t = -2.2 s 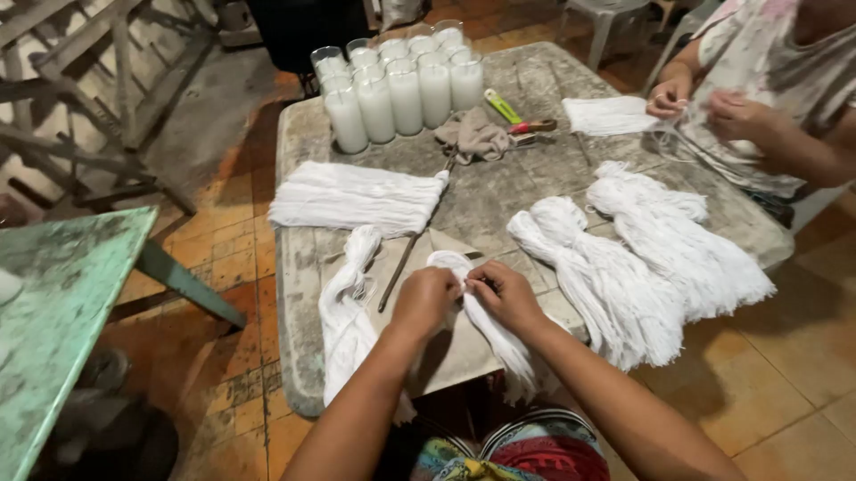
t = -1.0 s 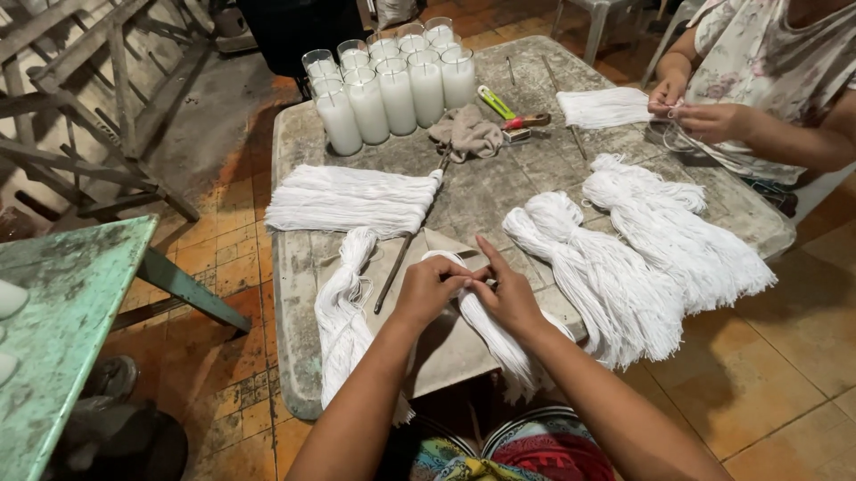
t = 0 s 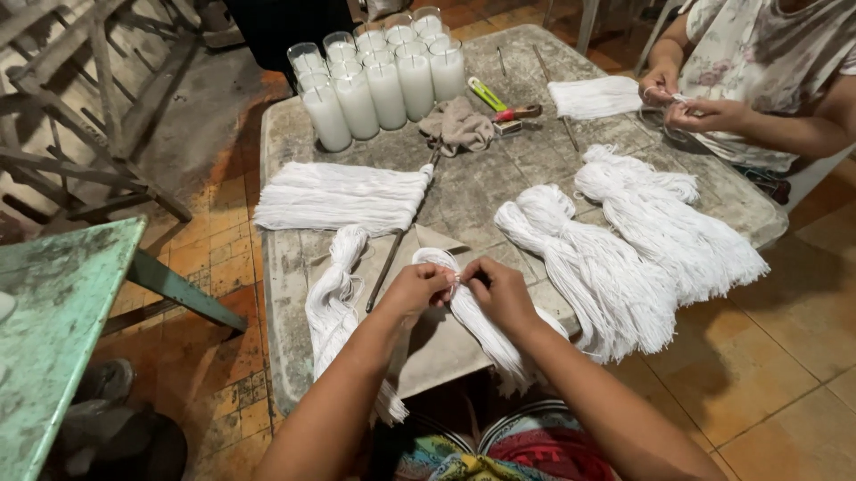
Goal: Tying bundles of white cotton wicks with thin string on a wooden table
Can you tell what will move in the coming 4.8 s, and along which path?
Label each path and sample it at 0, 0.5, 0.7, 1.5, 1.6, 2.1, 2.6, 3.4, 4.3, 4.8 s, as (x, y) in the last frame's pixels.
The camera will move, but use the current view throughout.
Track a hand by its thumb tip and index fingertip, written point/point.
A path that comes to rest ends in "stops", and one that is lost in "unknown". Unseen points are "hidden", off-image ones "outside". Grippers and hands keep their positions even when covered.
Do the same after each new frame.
white cotton wick bundle: (486, 327) (483, 331) (482, 331) (501, 335) (503, 317) outside (686, 260) (624, 270) stops
thick white cotton wick bundle: (609, 261) (609, 261) (609, 261) (609, 261) (609, 261) (635, 286) (465, 321) (459, 311) (527, 292) (540, 318)
white cotton wick bundle: (572, 281) (572, 281) (572, 281) (572, 281) (572, 281) (589, 291) (429, 328) (424, 339) (411, 327) (392, 325)
left hand: (454, 279)/(456, 278) (454, 277)/(455, 277) (454, 276)/(454, 277) (435, 264)/(440, 248) (437, 227)/(433, 212) (582, 267)/(587, 247) (405, 272)/(431, 265) (352, 289)/(361, 274) (377, 272)/(391, 269) (467, 290)/(475, 257)
right hand: (468, 282)/(464, 276) (457, 282)/(457, 275) (462, 282)/(461, 277) (449, 303)/(455, 249) (474, 292)/(482, 256) outside (725, 246)/(778, 245) (531, 215)/(532, 207) (546, 236)/(498, 262) (533, 357)/(523, 291)

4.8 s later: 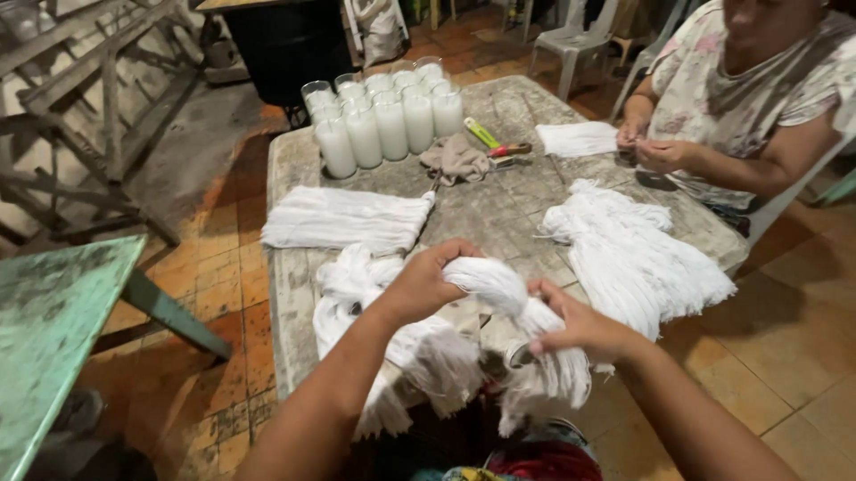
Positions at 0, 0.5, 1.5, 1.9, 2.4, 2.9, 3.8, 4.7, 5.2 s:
thick white cotton wick bundle: (535, 318) (511, 320) stops
left hand: (470, 293)/(477, 262) (471, 269)/(471, 264) (492, 274)/(493, 270) (489, 282)/(488, 280) (487, 256)/(488, 258) (496, 283)/(488, 279) (483, 276)/(483, 278) (484, 281)/(483, 280) (480, 274)/(481, 271)
right hand: (530, 352)/(519, 295) (505, 313)/(503, 288) (500, 283)/(500, 280) (512, 271)/(523, 245) (491, 294)/(491, 284) (490, 285)/(494, 282) (493, 292)/(493, 285) (498, 281)/(498, 280) (500, 275)/(498, 277)

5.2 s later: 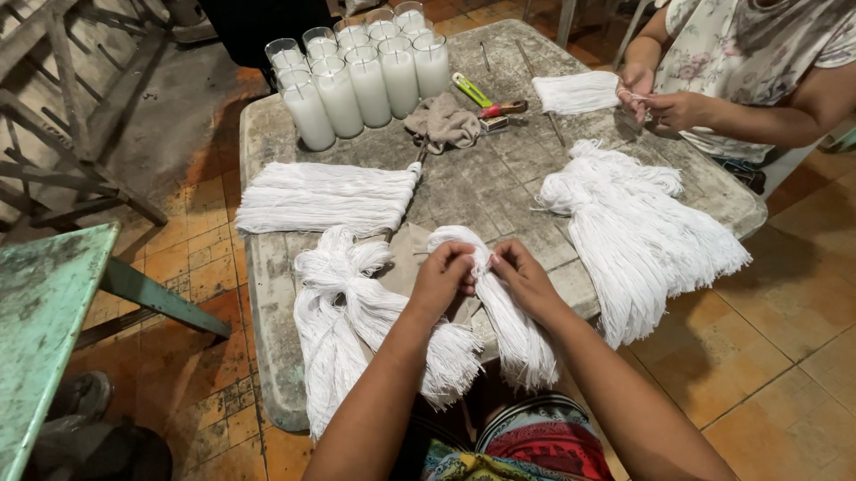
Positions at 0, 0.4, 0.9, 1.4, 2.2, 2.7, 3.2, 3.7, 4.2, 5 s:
left hand: (472, 257)/(473, 254) (470, 259)/(470, 256) (442, 264)/(440, 260) (477, 281)/(478, 273) (488, 287)/(477, 280) (477, 276)/(473, 268) (458, 257)/(454, 256) (396, 257)/(399, 247) (336, 250)/(337, 236) (451, 287)/(445, 284)
right hand: (494, 258)/(491, 260) (501, 251)/(501, 253) (499, 251)/(499, 255) (496, 253)/(495, 256) (491, 255)/(492, 255) (484, 264)/(486, 246) (498, 254)/(496, 232) (549, 216)/(553, 208) (579, 218)/(572, 202) (507, 266)/(507, 258)

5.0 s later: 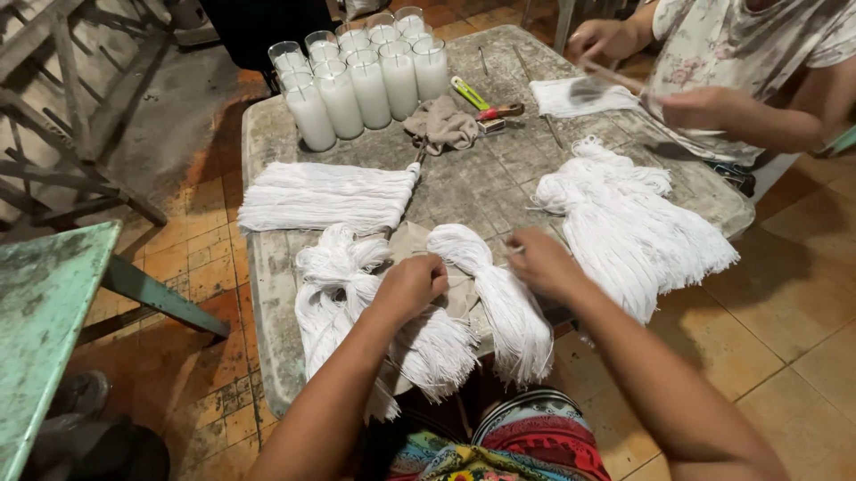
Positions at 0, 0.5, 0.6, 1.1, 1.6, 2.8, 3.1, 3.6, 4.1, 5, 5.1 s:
thick white cotton wick bundle: (506, 302) (508, 305) (510, 306) (497, 296) (537, 283) (531, 290) (530, 293) (514, 307) (516, 297) (501, 306) (499, 304)
left hand: (449, 282)/(444, 279) (455, 279)/(454, 276) (462, 279)/(461, 277) (498, 241)/(498, 238) (487, 261)/(488, 262) (488, 283)/(504, 268) (492, 283)/(496, 277) (498, 251)/(497, 246) (482, 266)/(481, 271) (469, 247)/(469, 253) (470, 248)/(468, 253)
right hand: (505, 262)/(505, 253) (482, 271)/(495, 253) (487, 273)/(496, 254) (499, 293)/(495, 268) (529, 252)/(539, 238) (521, 250)/(526, 231) (515, 255)/(520, 234) (499, 307)/(494, 286) (523, 234)/(508, 234) (481, 261)/(487, 236) (486, 258)/(482, 237)

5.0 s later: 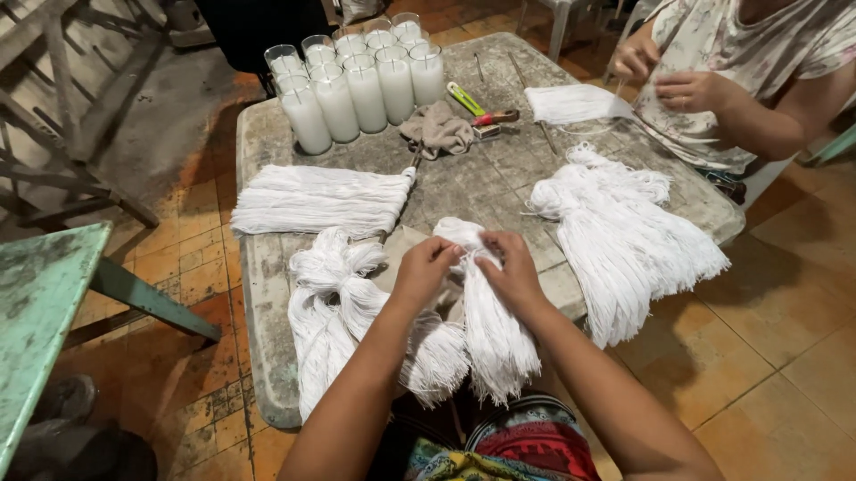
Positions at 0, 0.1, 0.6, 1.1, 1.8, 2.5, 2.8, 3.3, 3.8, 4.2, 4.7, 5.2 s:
left hand: (461, 249)/(461, 254) (462, 249)/(460, 254) (454, 237)/(456, 244) (447, 232)/(447, 239) (457, 233)/(453, 213) (453, 233)/(446, 224) (466, 249)/(463, 251) (474, 240)/(472, 240) (437, 205)/(447, 227) (438, 215)/(442, 236) (487, 235)/(487, 233) (475, 213)/(474, 220)
right hand: (473, 263)/(479, 238) (478, 260)/(474, 239) (480, 257)/(480, 242) (489, 241)/(493, 237) (491, 175)/(496, 166) (465, 257)/(464, 242) (475, 244)/(475, 234) (478, 243)/(479, 241) (499, 211)/(506, 213) (516, 216)/(525, 215) (482, 217)/(486, 211) (462, 264)/(466, 260)

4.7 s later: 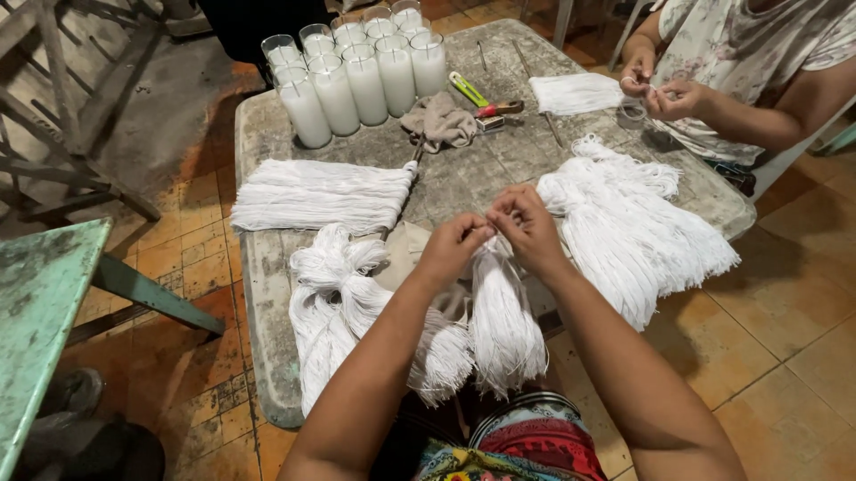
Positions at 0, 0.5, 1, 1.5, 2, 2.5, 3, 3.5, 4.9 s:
thick white cotton wick bundle: (503, 305) (498, 311) (495, 305) (494, 305) (497, 294) (491, 286) (484, 283) (482, 279) (479, 274)
left hand: (492, 232)/(492, 230) (480, 209)/(479, 217) (437, 224)/(429, 224) (464, 247)/(462, 243) (465, 235)/(459, 231) (468, 236)/(466, 234) (462, 246)/(463, 245) (465, 248)/(467, 249) (454, 253)/(448, 251)
right hand: (487, 214)/(492, 208) (466, 262)/(471, 257) (460, 255)/(467, 254) (461, 254)/(465, 247) (466, 243)/(466, 240) (471, 245)/(469, 244) (476, 240)/(473, 243) (465, 244)/(473, 241) (494, 236)/(494, 239)

